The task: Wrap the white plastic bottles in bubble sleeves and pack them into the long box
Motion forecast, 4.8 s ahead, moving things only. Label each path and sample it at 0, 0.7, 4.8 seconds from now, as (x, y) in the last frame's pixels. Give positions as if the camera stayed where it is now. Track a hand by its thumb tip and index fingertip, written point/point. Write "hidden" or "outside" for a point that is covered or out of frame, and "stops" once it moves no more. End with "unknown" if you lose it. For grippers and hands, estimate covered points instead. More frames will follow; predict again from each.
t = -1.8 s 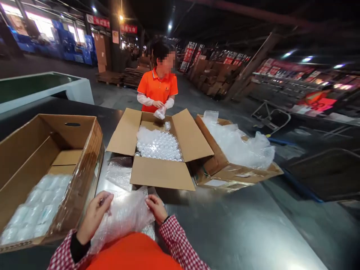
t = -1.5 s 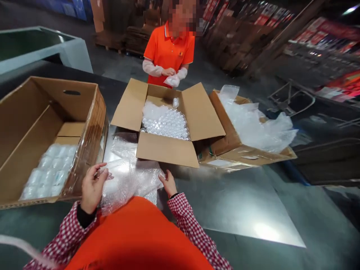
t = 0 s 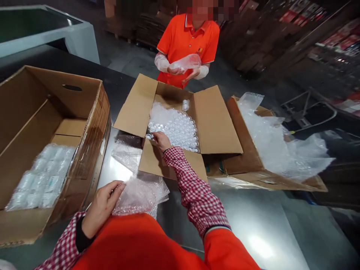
clear bubble sleeve: (135, 198) (134, 176) hidden
white plastic bottle: (150, 137) (163, 127) hidden
left hand: (124, 186)/(126, 188) (125, 172)/(126, 172) unknown
right hand: (155, 137)/(151, 134) (171, 130)/(171, 123) (158, 192)/(155, 189)

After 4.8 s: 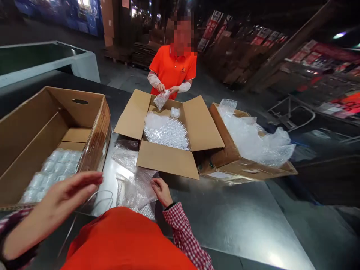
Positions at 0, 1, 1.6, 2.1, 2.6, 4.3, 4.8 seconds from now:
clear bubble sleeve: (139, 189) (139, 184) (137, 192) (136, 189) (131, 184) hidden hidden
right hand: (154, 184)/(152, 182) (165, 181)/(162, 174) (138, 186)/(136, 177) (149, 135)/(151, 135) (148, 136)/(149, 134) unknown

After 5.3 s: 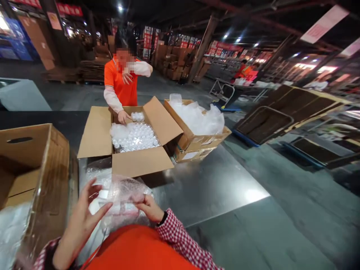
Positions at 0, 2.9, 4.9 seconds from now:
clear bubble sleeve: (125, 200) (49, 181) (49, 181)
clear bubble sleeve: hidden (100, 203) (109, 198)
right hand: (132, 204)/(130, 207) (107, 197)/(107, 197) (103, 189)/(108, 190)

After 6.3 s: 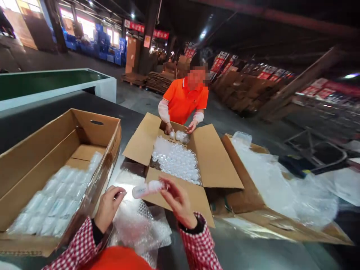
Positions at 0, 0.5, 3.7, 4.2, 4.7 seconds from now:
clear bubble sleeve: (128, 222) (133, 239) hidden (86, 158) (86, 158)
white plastic bottle: (148, 188) (135, 244) hidden hidden hidden
clear bubble sleeve: hidden hidden (125, 215) (121, 221) (123, 224)
left hand: (126, 191)/(125, 192) (135, 210)/(136, 211) unknown
right hand: (163, 188)/(161, 177) (136, 239)/(127, 227) (148, 238)/(146, 243) (127, 218)/(127, 212) (126, 231)/(128, 217)

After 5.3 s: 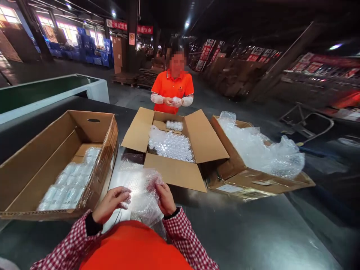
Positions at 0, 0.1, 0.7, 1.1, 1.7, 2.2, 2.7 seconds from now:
clear bubble sleeve: (139, 191) (142, 189) (145, 200) (141, 189) (135, 181) (134, 182) (136, 186)
white plastic bottle: hidden hidden hidden hidden (159, 145) (157, 147) (139, 170)
left hand: (128, 193)/(129, 193) (130, 191)/(128, 195) (133, 184)/(129, 178) (132, 191)/(133, 186) (127, 172)/(126, 174) (127, 173)/(125, 179) (129, 172)/(128, 175)
right hand: (156, 183)/(151, 181) (168, 178)/(154, 182) (140, 189)/(145, 188) (144, 166)/(146, 174) (158, 149)/(159, 148) (155, 149)/(157, 148) (149, 166)/(149, 159)

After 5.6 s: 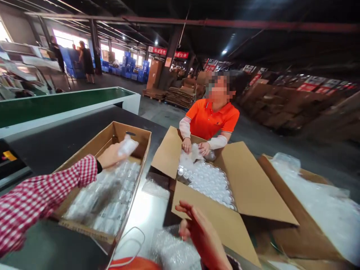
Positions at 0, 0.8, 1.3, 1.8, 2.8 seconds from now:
clear bubble sleeve: (128, 146) (123, 161) hidden hidden hidden
white plastic bottle: (128, 146) (123, 161) hidden hidden hidden
clear bubble sleeve: hidden (175, 243) (177, 246) (195, 253) (181, 251)
left hand: (130, 163)/(129, 156) (129, 154)/(128, 153) unknown

